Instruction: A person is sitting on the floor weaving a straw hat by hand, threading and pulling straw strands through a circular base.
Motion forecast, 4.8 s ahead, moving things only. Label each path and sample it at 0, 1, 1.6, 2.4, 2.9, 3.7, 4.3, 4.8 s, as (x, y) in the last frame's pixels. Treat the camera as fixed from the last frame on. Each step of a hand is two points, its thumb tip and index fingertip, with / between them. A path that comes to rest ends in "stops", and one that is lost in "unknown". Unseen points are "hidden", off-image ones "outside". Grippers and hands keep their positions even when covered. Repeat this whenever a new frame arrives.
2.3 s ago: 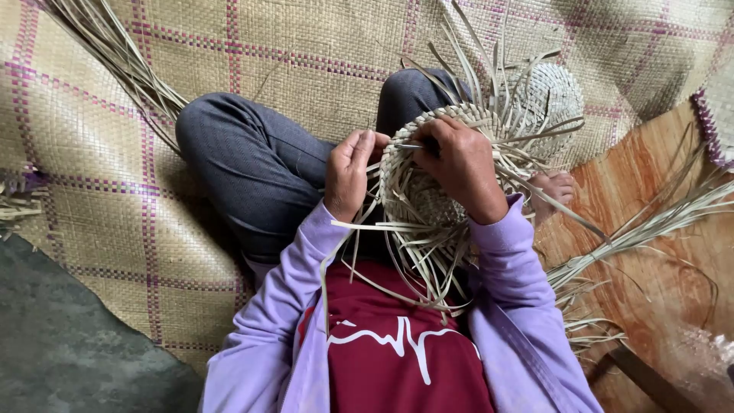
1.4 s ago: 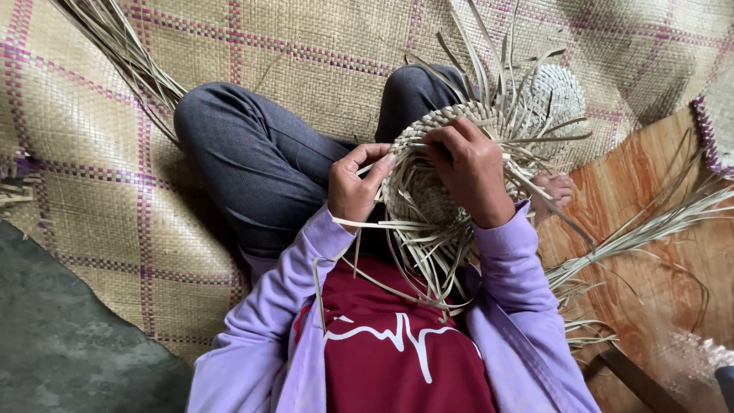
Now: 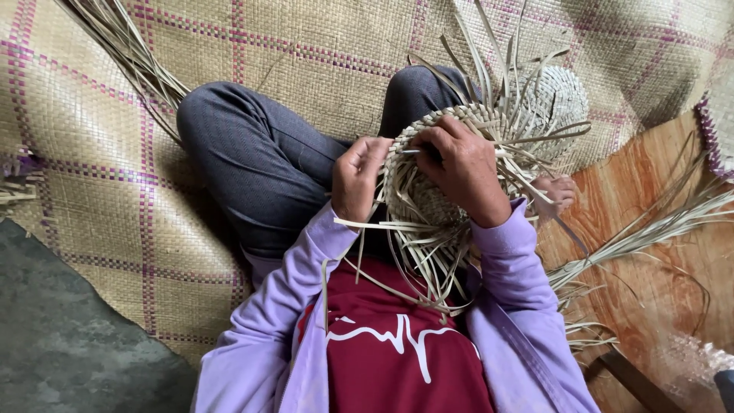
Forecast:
partly woven straw hat: (439, 178) (443, 178) (443, 179) (448, 182) (447, 176) (435, 175) (434, 192) (434, 189)
left hand: (384, 145)/(393, 146) (404, 157)/(397, 146) (403, 145)/(400, 147) (384, 133)/(401, 140) (401, 159)/(392, 142) (409, 209)/(397, 193) (385, 175)/(384, 161) (359, 114)/(367, 98)
right hand: (415, 151)/(419, 142) (423, 156)/(427, 143) (428, 152)/(431, 142) (463, 147)/(465, 138) (440, 151)/(429, 154) (429, 148)/(420, 151) (452, 153)/(442, 156) (454, 149)/(450, 152)

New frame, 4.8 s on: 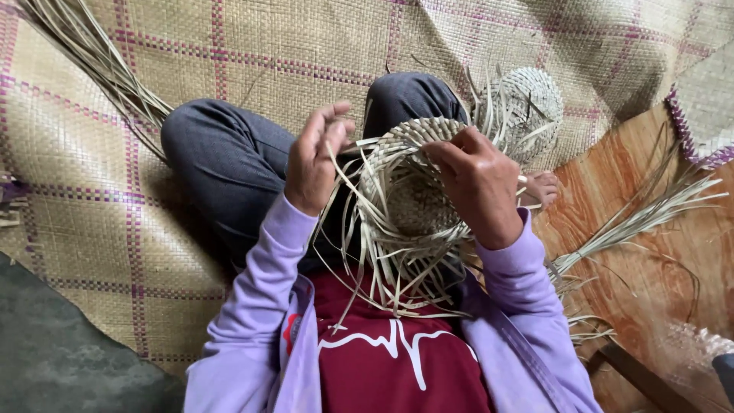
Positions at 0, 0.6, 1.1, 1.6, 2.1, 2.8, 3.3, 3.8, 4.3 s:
left hand: (340, 121)/(347, 106) (384, 135)/(378, 104) (382, 149)/(381, 132) (385, 146)/(386, 126) (392, 148)/(394, 128) (379, 140)/(383, 136) (365, 107)/(365, 107) (373, 149)/(369, 145) (373, 148)/(374, 142)
right hand: (436, 150)/(432, 153) (444, 170)/(431, 170) (425, 141)/(422, 146) (418, 137)/(416, 139) (414, 143)/(416, 136) (411, 145)/(414, 140) (408, 145)/(411, 140) stops

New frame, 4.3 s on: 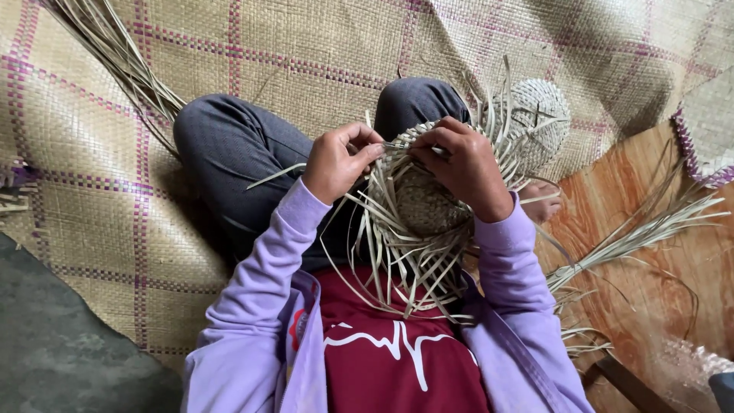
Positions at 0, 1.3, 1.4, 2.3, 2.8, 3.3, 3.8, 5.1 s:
left hand: (381, 149)/(382, 142) (222, 119)/(218, 129) (266, 84)/(261, 84) (388, 148)/(387, 144) (430, 176)/(434, 171) (381, 155)/(378, 152) (379, 157)/(378, 153) (374, 151)/(375, 151)

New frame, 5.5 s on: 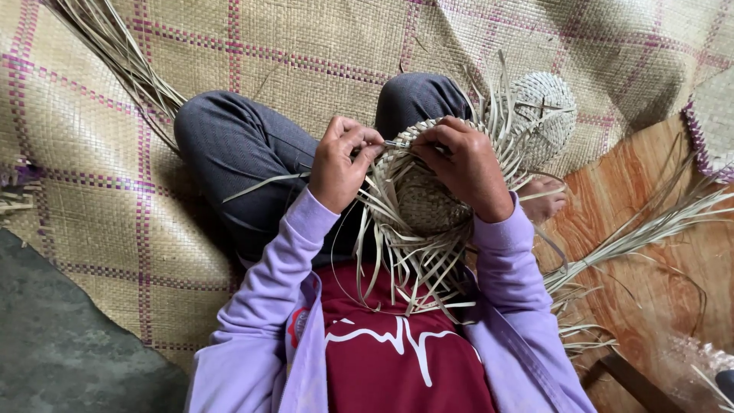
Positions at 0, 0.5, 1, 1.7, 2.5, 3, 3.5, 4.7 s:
left hand: (379, 146)/(380, 142) (384, 145)/(385, 143) (393, 145)/(398, 138) (390, 147)/(391, 147) (408, 181)/(395, 165) (392, 156)/(368, 149) (401, 157)/(387, 150) (394, 157)/(385, 151)
right hand: (418, 147)/(421, 143) (416, 150)/(419, 144) (419, 147)/(420, 143) (423, 147)/(414, 147) (458, 166)/(430, 154) (457, 167)/(427, 152) (456, 166)/(430, 155) (482, 176)/(457, 165)

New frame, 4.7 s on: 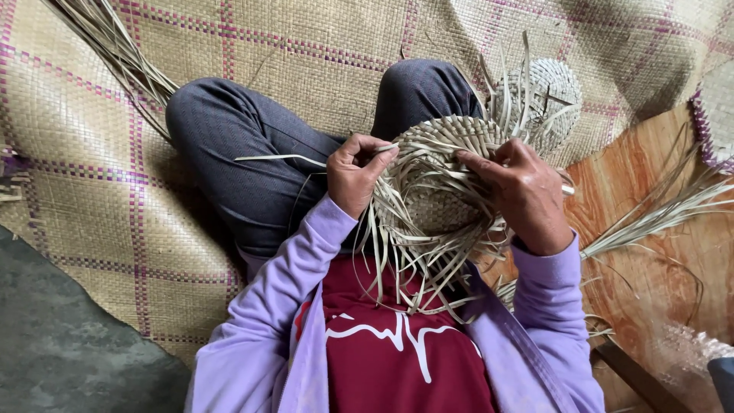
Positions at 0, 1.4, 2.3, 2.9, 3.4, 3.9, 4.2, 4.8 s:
small metal weaving tool with pale handle: hidden (420, 137) (418, 141) (422, 140) (455, 145) (431, 146) (417, 147) (467, 147)
left hand: (398, 151)/(388, 144) (366, 135)/(369, 131) (373, 136)/(374, 140) (389, 153)/(383, 132) (389, 153)/(380, 145) (391, 156)/(390, 158) (389, 156)/(377, 150) (389, 150)/(380, 142)
right hand: (488, 170)/(463, 159) (418, 136)/(428, 132) (416, 145)/(422, 136) (420, 144)/(429, 137) (426, 139)/(423, 146) (423, 137)/(424, 134) (423, 142)/(423, 141) (440, 143)/(443, 143)

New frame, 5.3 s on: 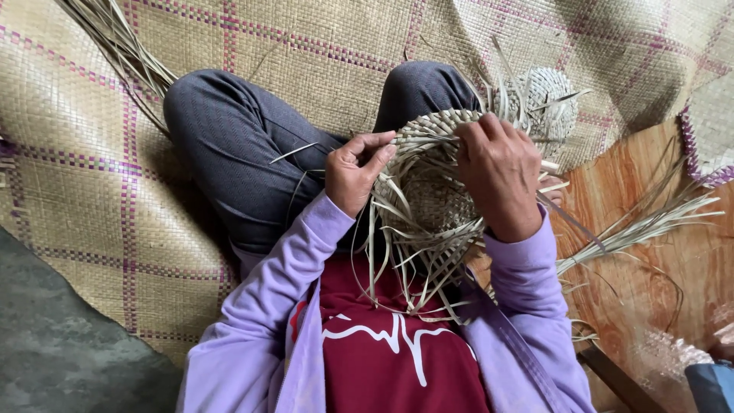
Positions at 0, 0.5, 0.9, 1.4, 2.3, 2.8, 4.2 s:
small metal weaving tool with pale handle: (487, 158) (456, 147) (458, 148) (457, 146) (455, 145) hidden hidden
left hand: (395, 150)/(392, 135) (402, 153)/(395, 136) (401, 152)/(394, 137) (407, 153)/(398, 137) (385, 126)/(398, 137) (391, 132)/(395, 144) (399, 158)/(400, 142)
right hand: (468, 137)/(463, 136) (425, 136)/(428, 137) (432, 138)/(435, 141) (433, 139)/(437, 139) (432, 140)/(438, 140) (435, 143)/(436, 138) (440, 141)/(434, 142)

